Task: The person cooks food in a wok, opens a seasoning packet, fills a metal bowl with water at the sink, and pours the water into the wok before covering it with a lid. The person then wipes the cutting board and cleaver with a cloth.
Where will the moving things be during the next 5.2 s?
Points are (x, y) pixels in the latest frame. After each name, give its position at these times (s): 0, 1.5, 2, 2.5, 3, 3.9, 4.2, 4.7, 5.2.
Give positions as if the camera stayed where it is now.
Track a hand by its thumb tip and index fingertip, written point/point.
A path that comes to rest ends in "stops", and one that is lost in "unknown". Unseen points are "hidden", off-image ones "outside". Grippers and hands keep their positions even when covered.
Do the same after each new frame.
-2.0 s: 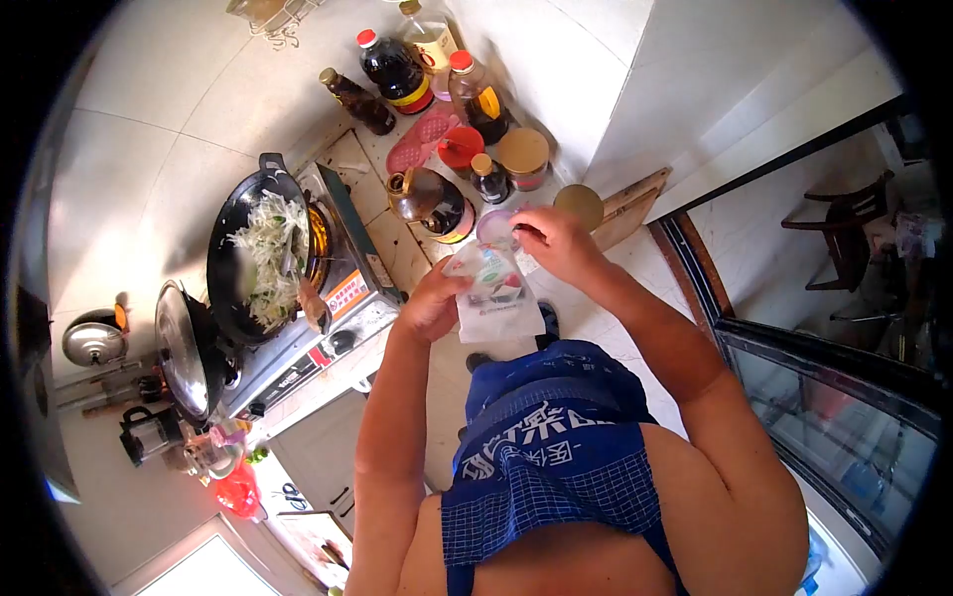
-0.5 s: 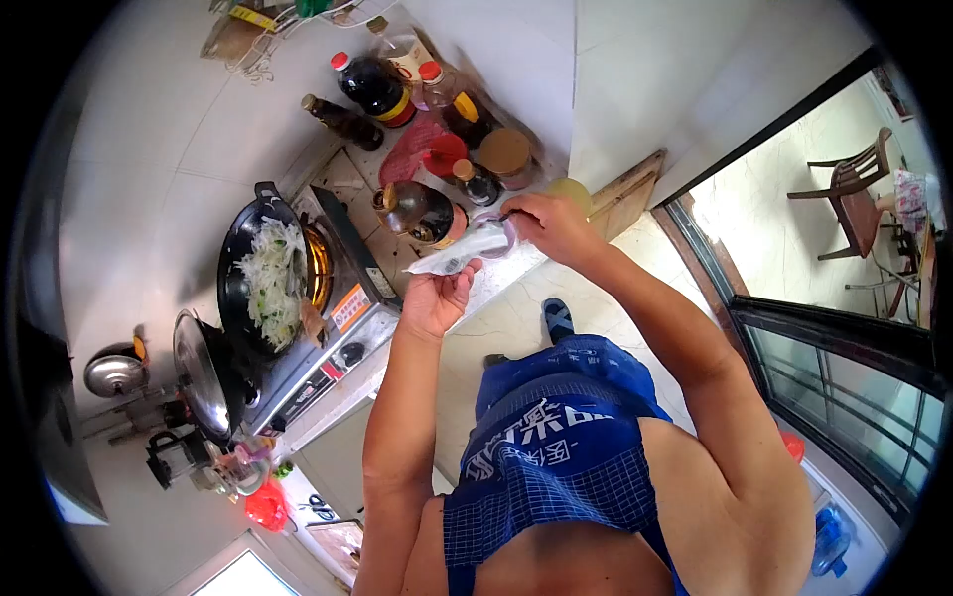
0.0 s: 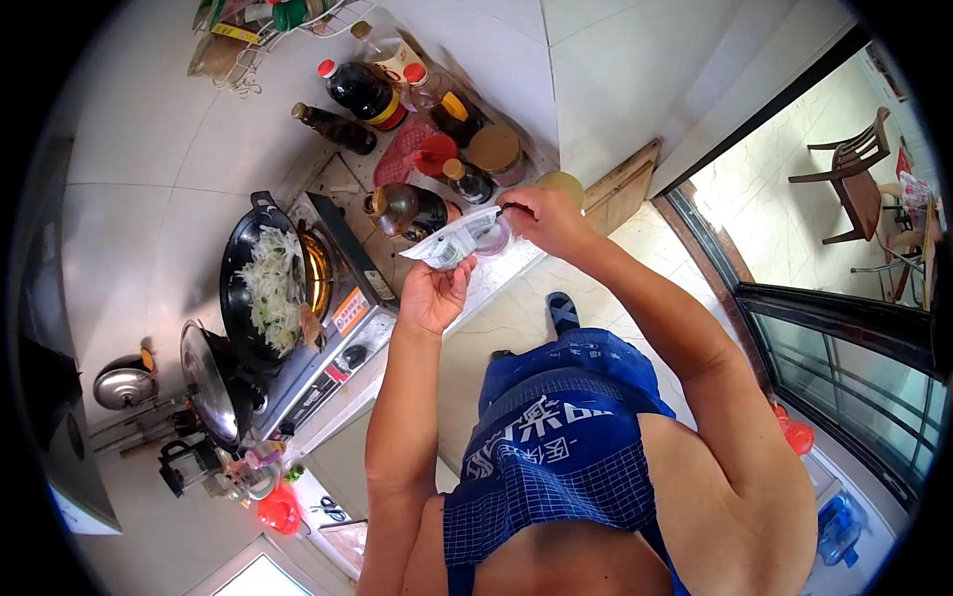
white seasoning packet: (454, 240) (483, 292) (474, 310) (482, 304) (495, 304) (478, 327) (461, 350) (441, 373) (434, 371)
small dark-handled spoon: (511, 207) (499, 213) (487, 230) (487, 234) (495, 231) (489, 249) stops
left hand: (433, 245)/(463, 246) (472, 304)/(455, 270) (461, 324)/(443, 291) (466, 312)/(451, 284) (470, 301)/(469, 272) (454, 330)/(450, 307) (438, 354)/(435, 329) (419, 378)/(415, 349) (413, 377)/(411, 349)
right hand: (511, 214)/(501, 206) (511, 214)/(501, 208) (512, 232)/(500, 227) (511, 236)/(500, 231) (523, 235)/(511, 227) (506, 265)/(476, 211) (505, 259)/(480, 207) (506, 260)/(485, 207) (493, 259)/(485, 219)

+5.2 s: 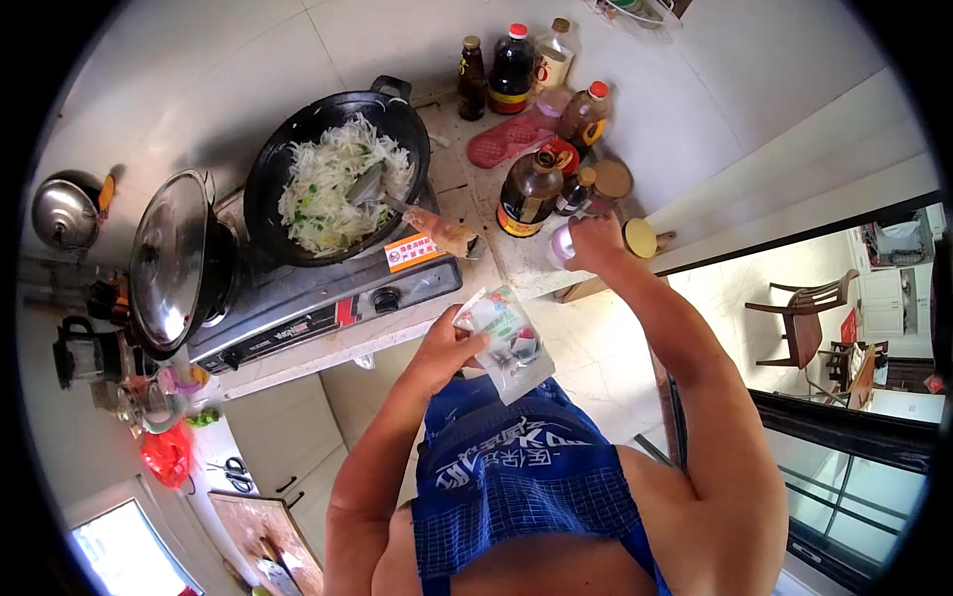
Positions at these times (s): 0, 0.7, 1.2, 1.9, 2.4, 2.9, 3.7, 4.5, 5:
white seasoning packet: (506, 341) (507, 336) (508, 335) (528, 319) (571, 259) (562, 233) (587, 212) (572, 246) (577, 235)
left hand: (487, 339)/(480, 313) (488, 326)/(483, 299) (494, 326)/(486, 296) (527, 306)/(525, 283) (561, 239)/(564, 238) (557, 215)/(563, 240) (509, 272)/(517, 289) (567, 256)/(564, 232) (563, 242)/(565, 232)
right hand: (574, 265)/(580, 230) (567, 263)/(577, 225) (572, 262)/(581, 232) (611, 287)/(603, 238) (623, 270)/(622, 244) (621, 230)/(615, 218) (634, 231)/(626, 228) (633, 248)/(631, 242) (640, 233)/(631, 229)

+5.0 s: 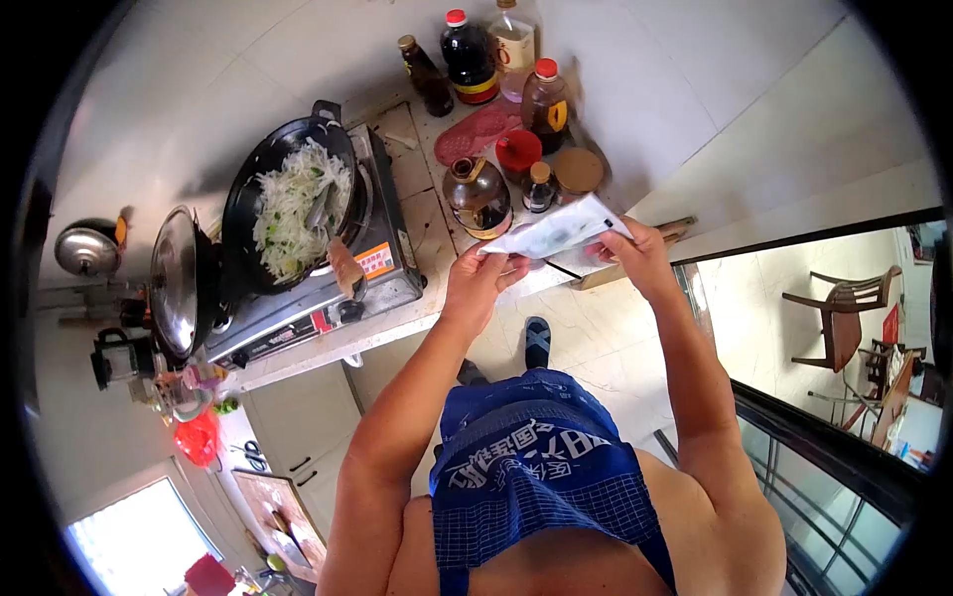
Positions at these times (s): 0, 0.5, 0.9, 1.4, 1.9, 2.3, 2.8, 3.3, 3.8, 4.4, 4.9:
white seasoning packet: (557, 231) (544, 271) (405, 415) (374, 514) (437, 558) (485, 575) stops
left hand: (504, 252)/(511, 239) (463, 301)/(493, 299) (383, 458)/(379, 444) (375, 547)/(373, 540) (444, 583)/(442, 580) (485, 586)/(485, 586) (490, 574)/(490, 573) (460, 593)/(464, 588) outside outside outside
right hand: (600, 237)/(592, 231) (591, 294)/(579, 275) (433, 462)/(404, 444) (338, 532)/(342, 528) (400, 579)/(397, 570) (427, 569)/(427, 559) (421, 576)/(418, 567) (408, 582)/(415, 567) outside outside outside

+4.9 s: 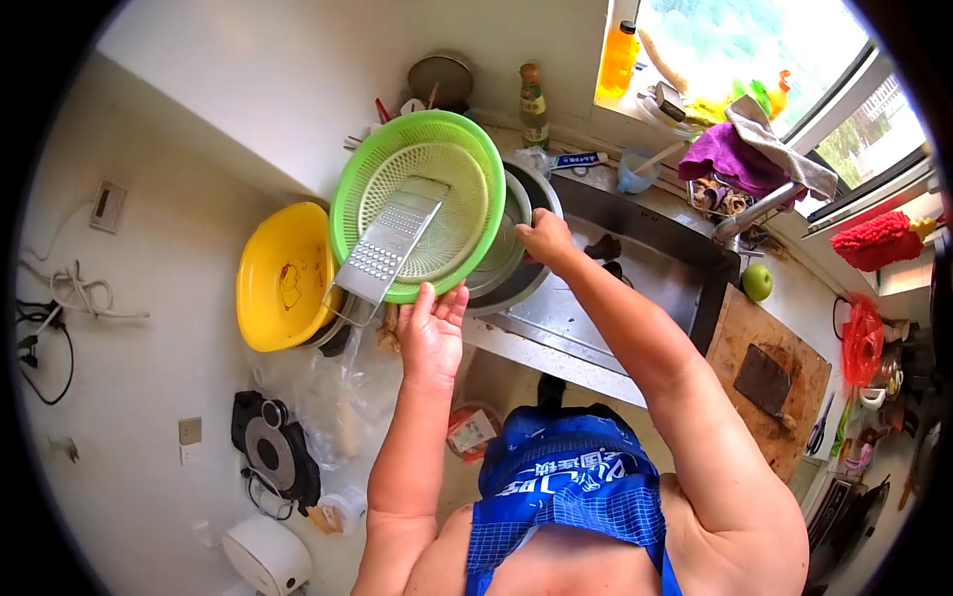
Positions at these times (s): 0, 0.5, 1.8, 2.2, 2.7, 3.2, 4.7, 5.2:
green basin stack with colander and grater: (418, 207) (455, 213) (466, 233) stops
stainless steel bowl: (533, 238) (646, 287) (667, 332) (652, 323) (646, 294) (638, 291) (653, 319) (643, 308)
left hand: (425, 285)/(429, 272) (458, 286)/(457, 281) (457, 291)/(470, 294) (608, 338)/(605, 323) (613, 316)/(606, 300) (607, 313)/(601, 299) (603, 312)/(604, 294) (603, 305)/(602, 275)
right hand: (518, 230)/(527, 232) (706, 312)/(705, 312) (713, 356)/(705, 352) (704, 334)/(701, 334) (734, 286)/(747, 275) (655, 251)/(649, 255) (695, 317)/(705, 295) (612, 351)/(607, 345)

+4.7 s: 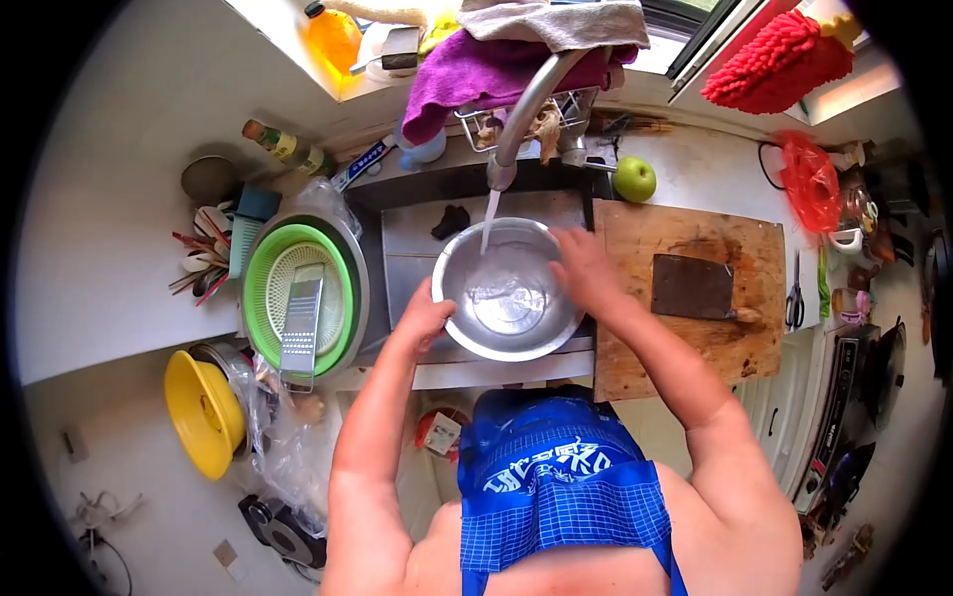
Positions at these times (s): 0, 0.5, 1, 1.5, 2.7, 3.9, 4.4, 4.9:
stainless steel bowl: (509, 289) (490, 283) (481, 269) (479, 258) (481, 284) (476, 284) (478, 280) (482, 272)
left hand: (452, 308)/(451, 284) (440, 307)/(429, 273) (442, 306)/(425, 279) (440, 303)/(418, 277) (457, 334)/(436, 318) (457, 337)/(436, 325) (459, 337)/(437, 322) (463, 330)/(439, 314)
right hand: (553, 268)/(556, 236) (488, 337)/(483, 329) (471, 318)/(470, 311) (464, 313)/(457, 305) (616, 194)/(609, 165) (614, 197)/(608, 165) (616, 199)/(610, 163) (687, 298)/(692, 270)

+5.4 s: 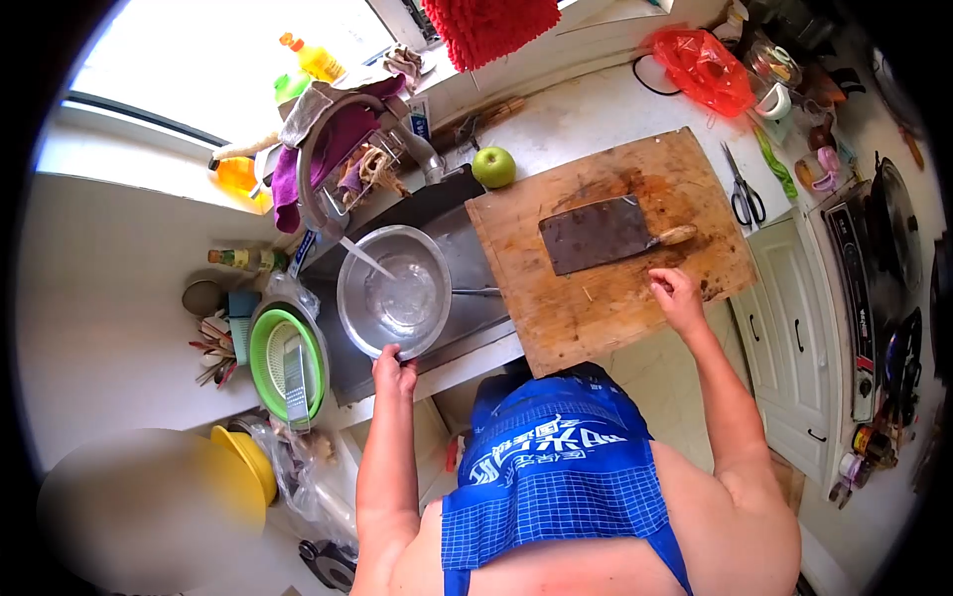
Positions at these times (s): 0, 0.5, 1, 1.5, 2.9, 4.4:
right hand: (654, 287)/(652, 275) (639, 323)/(639, 309) (617, 347)/(621, 321) (611, 350)/(614, 325) stops

